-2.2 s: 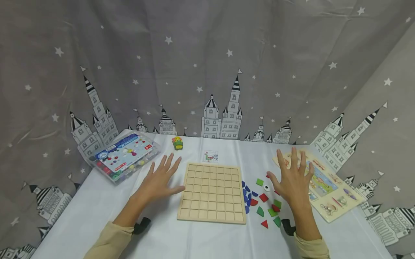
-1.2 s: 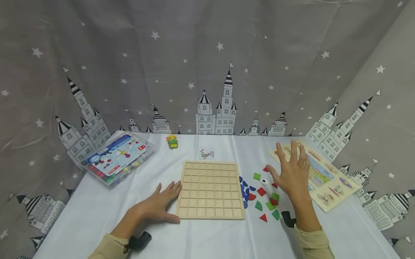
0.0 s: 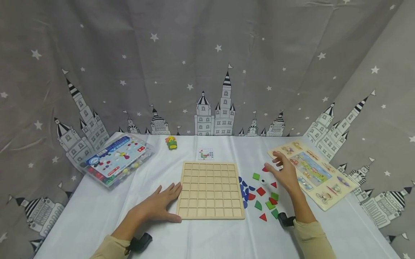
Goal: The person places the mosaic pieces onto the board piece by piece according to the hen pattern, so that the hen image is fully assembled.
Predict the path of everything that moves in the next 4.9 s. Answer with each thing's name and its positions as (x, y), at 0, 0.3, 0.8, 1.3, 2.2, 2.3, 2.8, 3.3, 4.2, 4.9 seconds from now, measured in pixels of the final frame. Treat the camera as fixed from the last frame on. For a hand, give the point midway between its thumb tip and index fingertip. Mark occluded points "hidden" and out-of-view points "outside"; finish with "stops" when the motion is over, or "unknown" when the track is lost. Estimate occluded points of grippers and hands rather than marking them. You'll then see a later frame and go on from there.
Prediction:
red quarter-circle mosaic piece: (265, 169) (265, 169) (265, 169) (261, 166) (259, 166) (259, 166) (256, 166) (244, 163) (211, 165) (197, 173)
right hand: (261, 158) (259, 166) (258, 174) (252, 167) (251, 166) (251, 167) (248, 166) (235, 164) (203, 166) (189, 173)

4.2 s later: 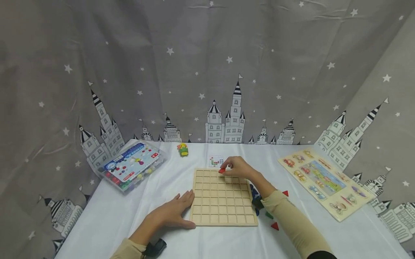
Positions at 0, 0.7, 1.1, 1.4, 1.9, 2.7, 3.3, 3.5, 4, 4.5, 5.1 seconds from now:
red quarter-circle mosaic piece: (222, 171) (208, 178) stops
right hand: (214, 171) (200, 179) (200, 180) (200, 181) (204, 179) (237, 173) (259, 180) (264, 184) (262, 188) (262, 188) (260, 186)

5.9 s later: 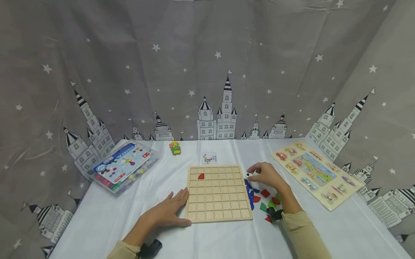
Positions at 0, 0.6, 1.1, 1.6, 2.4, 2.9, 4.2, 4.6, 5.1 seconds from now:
white eye mosaic piece: (248, 174) (229, 173) (211, 176) (202, 180) stops
right hand: (239, 175) (220, 175) (202, 178) (193, 181) (194, 184) (194, 184) (210, 178) (219, 179) (232, 182)

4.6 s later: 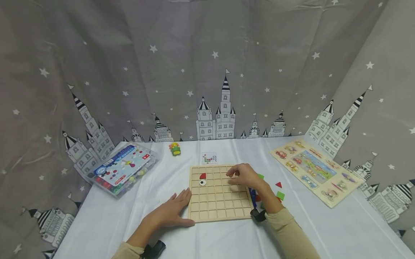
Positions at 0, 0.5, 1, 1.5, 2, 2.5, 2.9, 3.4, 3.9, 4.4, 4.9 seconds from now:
red triangle mosaic piece: (279, 185) (279, 185) (279, 185) (279, 185) (279, 185) (279, 185) (278, 183) (278, 183) (277, 182) (276, 180) (271, 178)
right hand: (220, 179) (233, 181) (240, 180) (246, 178) (258, 177) (267, 183) (268, 184) (269, 185) (269, 185) (267, 183) (262, 180)

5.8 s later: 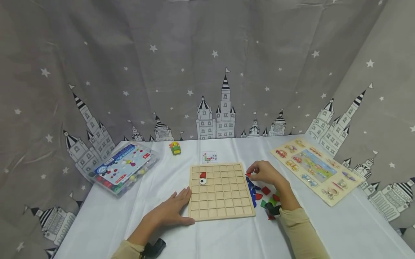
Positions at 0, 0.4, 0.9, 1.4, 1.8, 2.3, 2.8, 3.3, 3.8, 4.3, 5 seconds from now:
red triangle mosaic piece: (248, 175) (239, 176) (226, 177) (213, 178) (206, 179) (196, 182) stops
right hand: (240, 176) (231, 177) (219, 178) (206, 180) (199, 181) (190, 182) (190, 183) (190, 184) (189, 183) (196, 182) (210, 177)

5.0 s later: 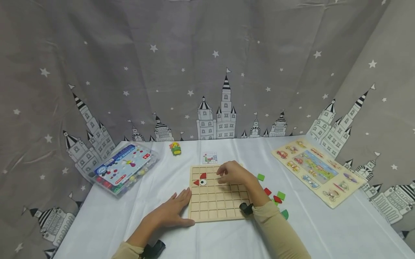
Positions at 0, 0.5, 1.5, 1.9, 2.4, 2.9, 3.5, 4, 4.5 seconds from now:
right hand: (210, 178) (225, 176) (246, 176) (251, 179) stops

